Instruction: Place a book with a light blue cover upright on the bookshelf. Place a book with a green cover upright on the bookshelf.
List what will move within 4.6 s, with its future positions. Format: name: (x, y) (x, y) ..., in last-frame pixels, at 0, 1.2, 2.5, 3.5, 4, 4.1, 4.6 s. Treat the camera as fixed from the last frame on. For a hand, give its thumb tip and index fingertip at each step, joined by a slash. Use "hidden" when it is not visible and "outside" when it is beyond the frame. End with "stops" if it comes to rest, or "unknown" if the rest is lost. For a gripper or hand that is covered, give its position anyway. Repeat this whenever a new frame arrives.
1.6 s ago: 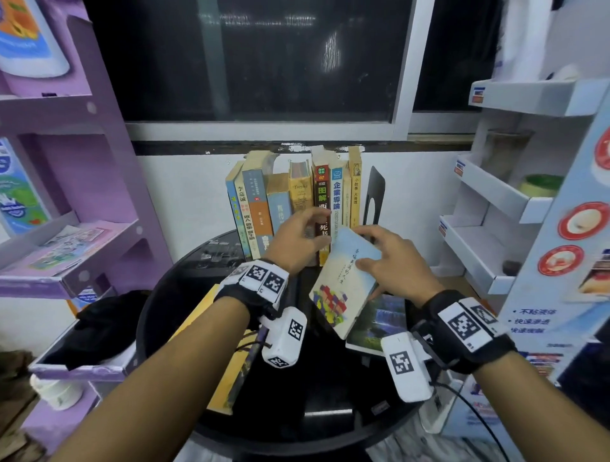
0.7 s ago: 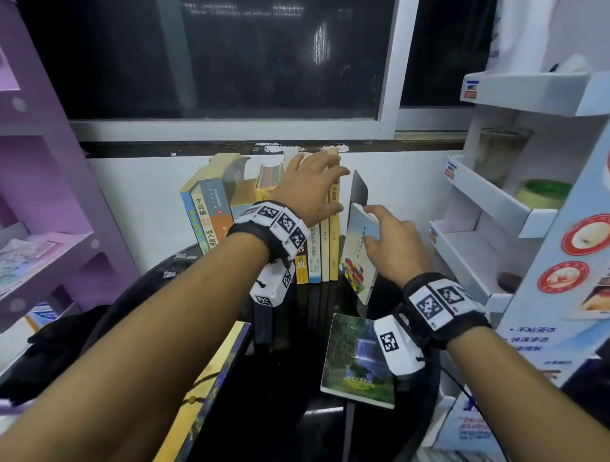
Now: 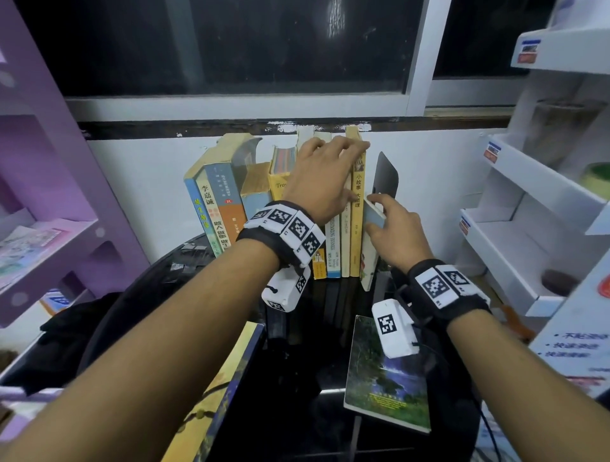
small light blue book: (370, 244) (359, 243) (359, 241) (373, 267) stops
left hand: (355, 194)/(363, 142) (354, 195)/(362, 143) (356, 196)/(363, 143) (353, 248)/(356, 203) (366, 335)/(353, 286) (369, 352)/(355, 297) (372, 386)/(356, 316)
right hand: (365, 220)/(367, 195) (358, 235)/(355, 188) (362, 237)/(355, 187) (368, 283)/(369, 244) (378, 351)/(386, 298) (379, 363)/(385, 306) (378, 383)/(381, 314)

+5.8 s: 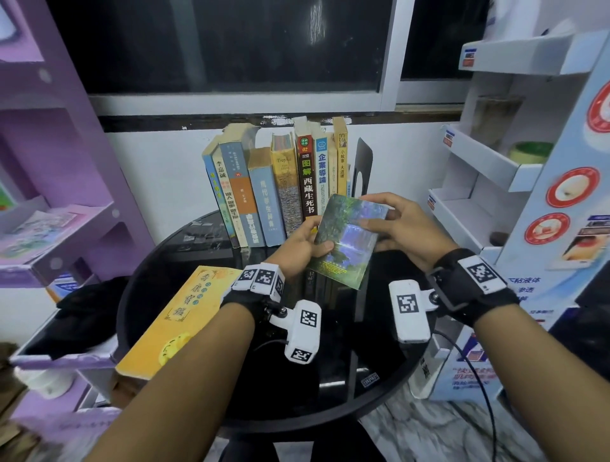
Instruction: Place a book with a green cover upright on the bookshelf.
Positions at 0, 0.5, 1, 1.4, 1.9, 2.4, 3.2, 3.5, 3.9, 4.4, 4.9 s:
green waterfall book: (348, 241) (347, 241) (374, 222) (373, 209) (361, 204) (352, 212) (349, 214) (349, 213) (349, 213) (347, 205) (347, 205)
left hand: (331, 246)/(334, 224) (333, 241)/(336, 220) (349, 196)/(358, 173) (356, 194)/(364, 186) (341, 191)/(344, 190) (340, 188)/(349, 185) (341, 189)/(350, 186) (340, 191)/(351, 187) (339, 192)/(353, 188) (304, 209)/(317, 207) (251, 242)/(255, 226)
right hand: (361, 225)/(358, 204) (361, 232)/(355, 196) (383, 213)/(376, 185) (383, 200)/(377, 173) (362, 199)/(361, 174) (347, 207)/(347, 179) (348, 212)/(343, 184) (348, 211)/(344, 184) (348, 212)/(347, 182) (345, 214)/(347, 181) (332, 242)/(336, 211)

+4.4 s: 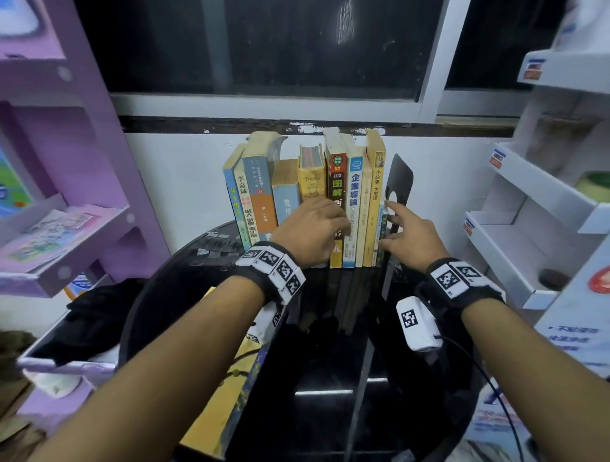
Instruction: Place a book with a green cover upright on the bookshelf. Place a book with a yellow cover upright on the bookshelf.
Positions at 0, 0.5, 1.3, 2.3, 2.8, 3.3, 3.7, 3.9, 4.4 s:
yellow book with dark blue spine: (229, 381) (229, 381) (208, 368) (211, 361) (215, 327) (233, 314) (336, 293) (406, 289) (457, 235)
left hand: (331, 235)/(346, 233) (270, 269)/(275, 249) (219, 327)/(204, 293) (216, 328)/(199, 311) (217, 280)/(205, 252) (242, 272)/(230, 238) (316, 243)/(307, 212) (342, 227)/(346, 202) (380, 230)/(393, 217)
right hand: (376, 241)/(380, 203) (362, 276)/(367, 239) (235, 322)/(270, 289) (244, 334)/(262, 283) (241, 288)/(253, 244) (264, 285)/(258, 215) (358, 255)/(351, 200) (424, 246)/(419, 197) (470, 205)/(468, 161)

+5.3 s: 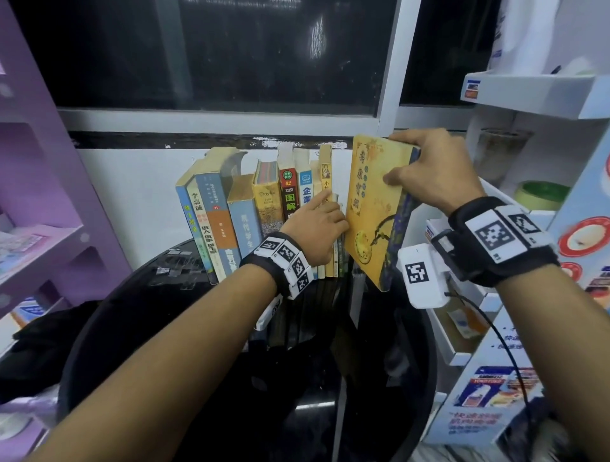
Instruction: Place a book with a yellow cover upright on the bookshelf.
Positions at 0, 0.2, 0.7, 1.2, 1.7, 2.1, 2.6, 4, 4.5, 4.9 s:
yellow book with dark blue spine: (379, 210) (377, 188) (360, 200) (365, 158) (363, 179) (356, 201) (352, 206) (348, 214) stops
left hand: (328, 245)/(341, 229) (329, 246)/(343, 229) (326, 246)/(342, 228) (326, 245)/(342, 229) (326, 244)/(342, 229) (326, 246)/(342, 229) (322, 251)/(342, 227) (323, 254)/(347, 226) (304, 245)/(326, 206) (303, 244)/(325, 205)
right hand: (387, 169)/(391, 135) (388, 156)/(395, 120) (363, 173)/(369, 143) (380, 133)/(392, 98) (378, 164)/(384, 133) (363, 187)/(367, 161) (348, 202)/(356, 167) (347, 201)/(351, 172) (344, 209)/(344, 172) (341, 207)/(346, 180)

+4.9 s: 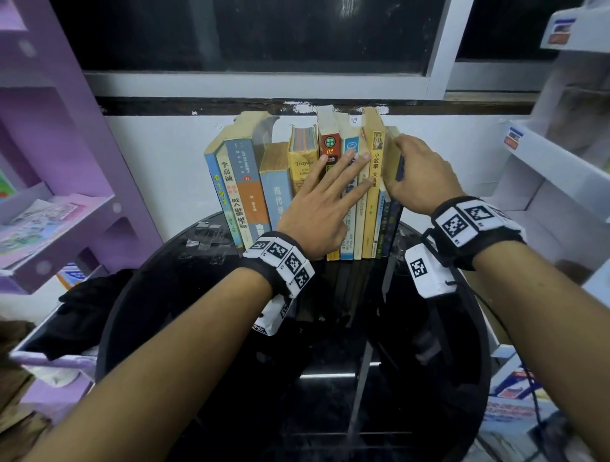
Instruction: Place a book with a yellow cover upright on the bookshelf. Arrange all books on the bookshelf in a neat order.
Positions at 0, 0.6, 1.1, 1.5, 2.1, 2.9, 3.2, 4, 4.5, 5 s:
yellow book with dark blue spine: (393, 191) (400, 186) (399, 184) (400, 189) (407, 192) (400, 192) (402, 190) (402, 180) stops
row of assorted books: (301, 187) (301, 187) (301, 187) (306, 191) (318, 190) (315, 190) (313, 190) (311, 180) stops
left hand: (341, 221)/(368, 177) (276, 190)/(283, 133) (241, 202)/(202, 166) (252, 202)/(230, 164) (264, 202)/(243, 166) (258, 204)/(238, 169) (253, 204)/(233, 167) (216, 171)/(203, 130) (222, 175)/(216, 132) (229, 173)/(234, 140)
right hand: (385, 180)/(391, 149) (391, 181)/(425, 151) (390, 194)/(394, 196) (384, 204)/(396, 185) (391, 208)/(394, 188) (381, 216)/(386, 198) (386, 221)/(389, 197) (290, 218)/(274, 192) (247, 261)/(220, 226) (251, 254)/(224, 221)

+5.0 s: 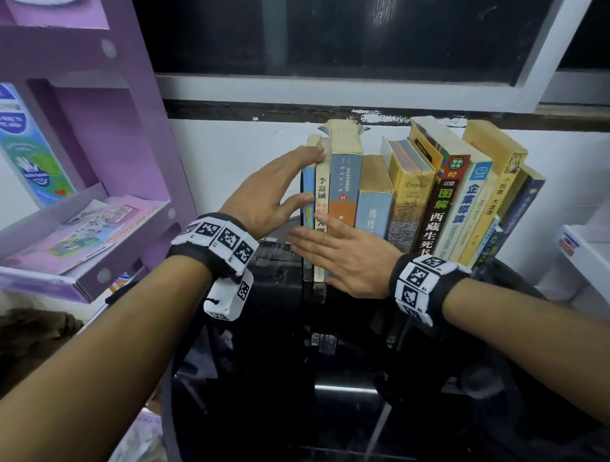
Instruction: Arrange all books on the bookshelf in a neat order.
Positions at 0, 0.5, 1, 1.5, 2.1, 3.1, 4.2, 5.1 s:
left hand: (312, 190)/(319, 153) (313, 195)/(320, 154) (345, 178)/(341, 119) (355, 193)/(350, 143) (374, 189)/(370, 132) (398, 201)/(409, 160) (450, 203)/(467, 147) (492, 194)/(514, 133)
right hand: (322, 278)/(295, 239) (324, 274)/(297, 239) (343, 281)/(315, 244) (354, 278)/(329, 240) (372, 281)/(344, 239) (394, 282)/(371, 240) (425, 291)/(401, 249) (447, 290)/(424, 248)

